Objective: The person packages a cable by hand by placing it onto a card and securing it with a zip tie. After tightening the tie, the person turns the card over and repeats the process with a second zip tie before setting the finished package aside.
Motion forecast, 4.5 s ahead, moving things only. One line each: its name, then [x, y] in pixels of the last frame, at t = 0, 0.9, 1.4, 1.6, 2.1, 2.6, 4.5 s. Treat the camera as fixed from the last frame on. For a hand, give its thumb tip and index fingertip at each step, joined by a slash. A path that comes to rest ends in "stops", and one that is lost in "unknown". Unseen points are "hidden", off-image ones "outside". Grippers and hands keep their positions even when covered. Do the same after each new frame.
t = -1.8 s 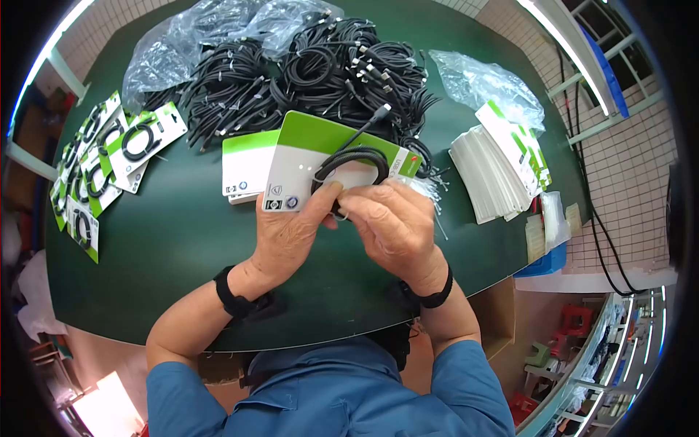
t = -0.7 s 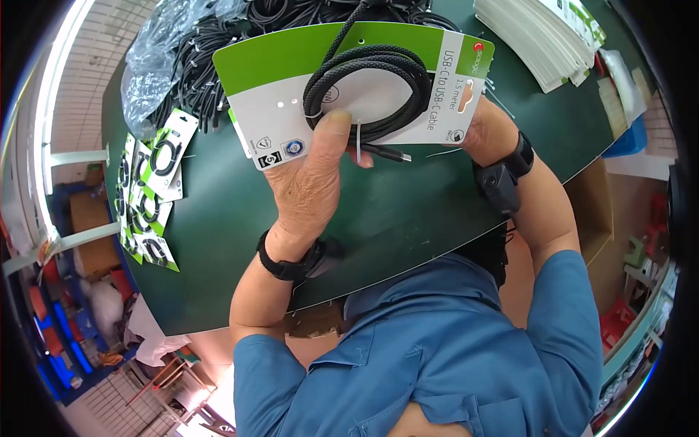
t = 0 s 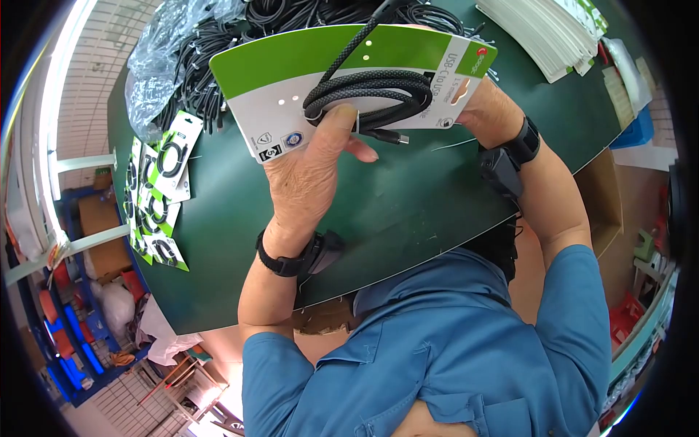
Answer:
green and white packaging card: [352, 83] [337, 83] [333, 82] [350, 103] [356, 114] [331, 119] [356, 113]
coiled black USB cable: [367, 98] [341, 104] [343, 93] [345, 122] [342, 125] [335, 131] [335, 132]
white zip tie: [358, 123] [348, 118] [342, 115] [350, 139] [351, 144] hidden hidden
left hand: [347, 111]/[328, 76] [331, 105]/[316, 77] [294, 76]/[240, 47] [326, 117]/[306, 77] [325, 125]/[326, 95] [318, 146]/[310, 133] [309, 141]/[309, 132]
right hand: [397, 90]/[375, 74] [387, 14]/[382, 19] [379, 46]/[369, 36] [373, 81]/[359, 68] [358, 95]/[350, 77] [357, 120]/[352, 107] [405, 81]/[413, 73]

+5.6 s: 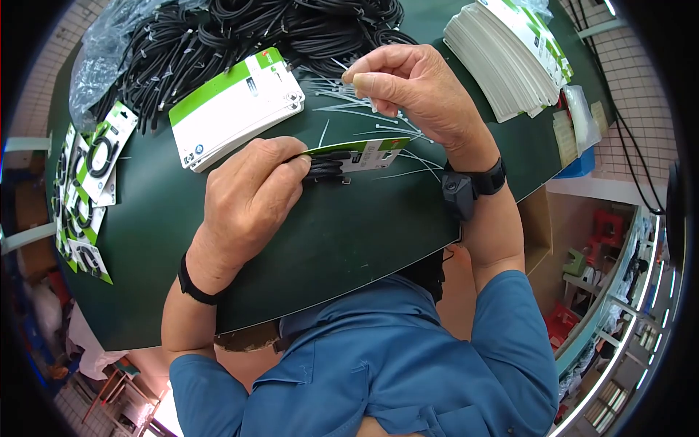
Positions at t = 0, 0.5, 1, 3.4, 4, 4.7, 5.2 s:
green and white packaging card: [347, 155] [350, 159] [362, 169] [347, 171] stops
coiled black USB cable: [325, 166] [325, 171] [332, 181] [327, 181] [327, 179] [330, 179] [327, 185]
white zip tie: [352, 74] [347, 64] [357, 95] [321, 117] [320, 127] [321, 175] [328, 182]
left hand: [295, 169]/[299, 163] [297, 173]/[301, 169] [303, 182]/[305, 177] [302, 179]/[302, 179] [302, 178]/[302, 178] [303, 177]/[302, 179] [296, 181]/[302, 180]
right hand: [354, 81]/[345, 78] [351, 87]/[338, 80] [353, 63]/[348, 62] [313, 99]/[313, 99] [315, 96]/[316, 106] [310, 123]/[311, 132] [310, 151]/[299, 150]

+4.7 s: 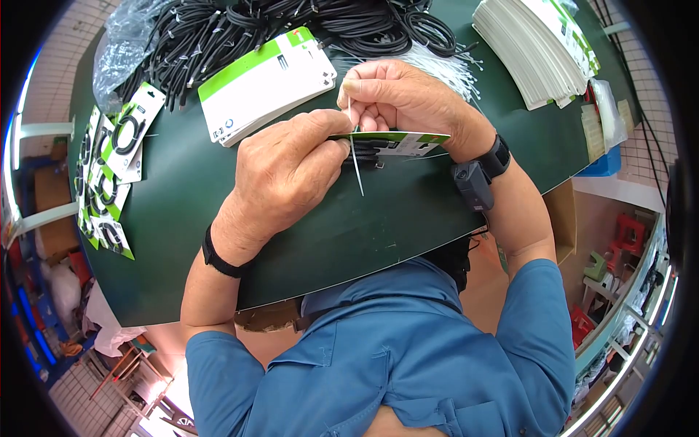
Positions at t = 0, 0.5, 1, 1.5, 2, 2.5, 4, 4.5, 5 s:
green and white packaging card: [384, 142] [382, 144] [354, 154] [339, 161] [339, 165] [338, 167] [330, 161] [327, 155] [322, 157]
coiled black USB cable: [364, 151] [360, 156] [340, 157] [336, 160] [337, 163] [338, 166] [328, 160] [324, 154] [317, 157]
white zip tie: hidden hidden [350, 179] [350, 183] [351, 188] [352, 190] [345, 183] [342, 179] [334, 182]
white zip tie: [354, 147] [361, 155] [326, 90] [322, 101] [319, 103] [313, 101] [337, 155] [314, 127] [312, 130]
left hand: [336, 148]/[335, 148] [328, 152]/[335, 150] [311, 143]/[313, 130] [307, 144]/[308, 131] [310, 148]/[310, 136] [314, 150]/[316, 133] [300, 143]/[309, 128] [295, 139]/[307, 122] [287, 144]/[301, 122]
right hand: [344, 96]/[344, 105] [344, 123]/[332, 123] [352, 92]/[348, 78] [325, 112]/[328, 104] [315, 110]/[320, 102] [307, 112]/[318, 101] [332, 147]/[309, 143] [330, 141]/[316, 137] [324, 145]/[335, 148]

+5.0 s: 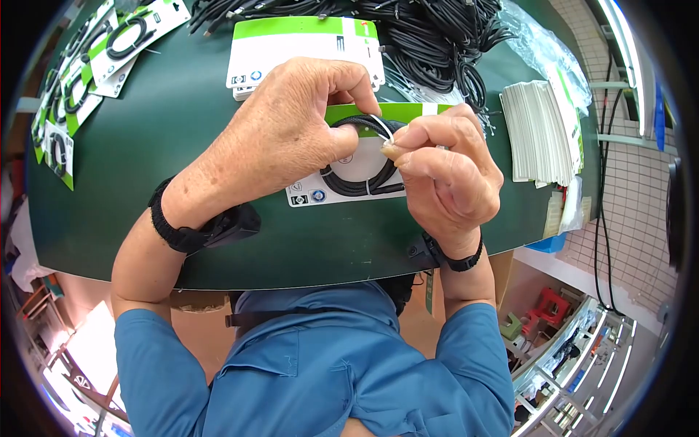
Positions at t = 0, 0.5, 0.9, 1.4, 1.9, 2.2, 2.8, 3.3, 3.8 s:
green and white packaging card: [366, 157] [362, 156] [362, 156] [352, 162] [402, 152] [411, 142] [404, 171] [412, 175] [405, 173]
coiled black USB cable: [360, 155] [356, 154] [356, 155] [350, 160] [370, 156] [370, 149] [375, 174] [387, 172] [387, 175]
white zip tie: [368, 187] [365, 186] [365, 186] [364, 190] [379, 196] [379, 188] [380, 207] hidden hidden
white zip tie: [384, 130] [381, 130] [377, 128] [366, 130] [360, 121] [349, 108] [369, 143] [386, 132] [383, 122]
left hand: [335, 128]/[358, 113] [331, 127]/[354, 113] [331, 127]/[354, 112] [340, 131]/[357, 118] [346, 127]/[367, 114] [354, 113]/[372, 96] [352, 145]/[390, 125] [365, 175]/[403, 148] [356, 162]/[380, 156]
right hand: [383, 148]/[407, 160] [390, 156]/[395, 161] [378, 147]/[392, 159] [377, 150]/[375, 150] [428, 112]/[422, 90] [404, 154]/[395, 99] [387, 131]/[395, 116] [390, 120]/[391, 123] [385, 115]/[385, 118]

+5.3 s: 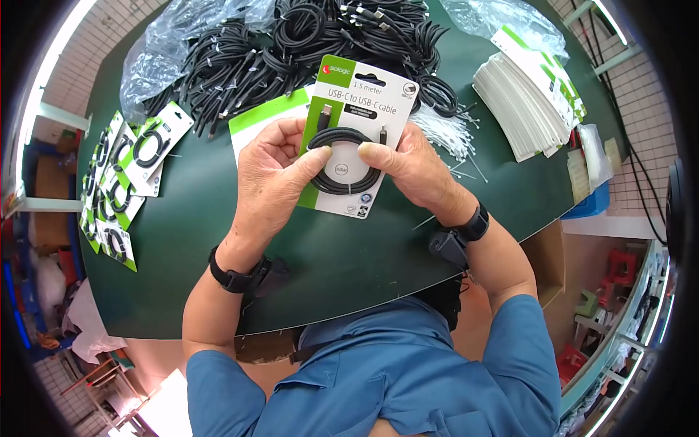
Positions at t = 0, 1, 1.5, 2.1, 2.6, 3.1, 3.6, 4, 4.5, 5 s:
green and white packaging card: [355, 137] [357, 176] [334, 146] [311, 131] [327, 142] [340, 152] [337, 151] [323, 134] [312, 129] [311, 134]
coiled black USB cable: [343, 161] [340, 185] [338, 155] [311, 138] [334, 151] [347, 164] hidden hidden hidden hidden
white zip tie: hidden hidden hidden [287, 158] [289, 141] [291, 121] [294, 97] [261, 79] hidden hidden
white zip tie: [327, 145] [343, 145] [344, 140] [345, 134] [363, 148] [377, 166] [343, 76] [323, 65] [328, 70] [345, 83]
white zip tie: hidden hidden hidden hidden hidden [398, 101] [406, 122] [403, 130] [430, 162] [408, 176]
left hand: [328, 150]/[321, 121] [313, 181]/[315, 156] [323, 140]/[279, 95] [295, 130]/[293, 109] [318, 142]/[315, 119] [332, 158]/[334, 136] [331, 166]/[316, 127] [331, 163]/[330, 132] [334, 163]/[315, 149] [329, 167]/[319, 159]
right hand: [359, 139]/[339, 127] [367, 162]/[356, 103] [355, 153]/[361, 127] [396, 119]/[401, 119] [395, 132]/[400, 130] [398, 110]/[402, 106] [399, 109]/[401, 102] [394, 118]/[392, 110] [385, 167]/[379, 145] [366, 173]/[366, 159]

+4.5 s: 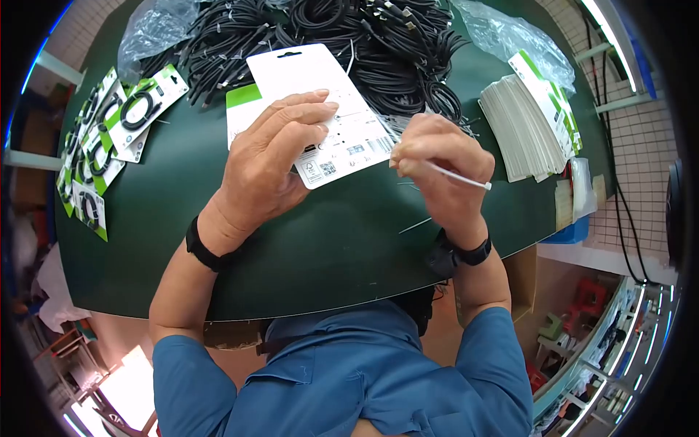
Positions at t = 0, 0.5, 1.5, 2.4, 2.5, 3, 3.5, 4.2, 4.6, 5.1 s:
green and white packaging card: [322, 115] [320, 119] [347, 176] [343, 165] [341, 164] [347, 174] [346, 151] [339, 150] [338, 153] [348, 163]
coiled black USB cable: hidden hidden hidden [345, 166] [342, 163] [349, 174] [351, 155] [342, 152] [342, 155] [346, 165]
white zip tie: hidden hidden hidden [312, 179] [313, 176] [325, 191] [319, 170] [311, 168] [311, 169] hidden
white zip tie: [352, 57] [367, 74] [368, 117] [382, 176] hidden hidden hidden hidden hidden hidden
white zip tie: [442, 170] [417, 181] [416, 173] [350, 69] [345, 68] [348, 143] [355, 160] [348, 164] [340, 163] [349, 161]
left hand: [338, 154]/[324, 136] [332, 158]/[325, 148] [341, 196]/[349, 182] [314, 111]/[337, 98] [309, 110]/[335, 95] [326, 127]/[342, 114] [332, 136]/[337, 103] [323, 130]/[329, 97] [325, 131]/[333, 104] [336, 143]/[343, 116]
right hand: [393, 167]/[394, 145] [372, 170]/[378, 156] [378, 191]/[378, 173] [427, 127]/[440, 110] [384, 149]/[384, 142] [365, 158]/[358, 152] [359, 179]/[365, 178] [347, 214]/[366, 215] [341, 202]/[355, 203] [350, 182]/[359, 177]

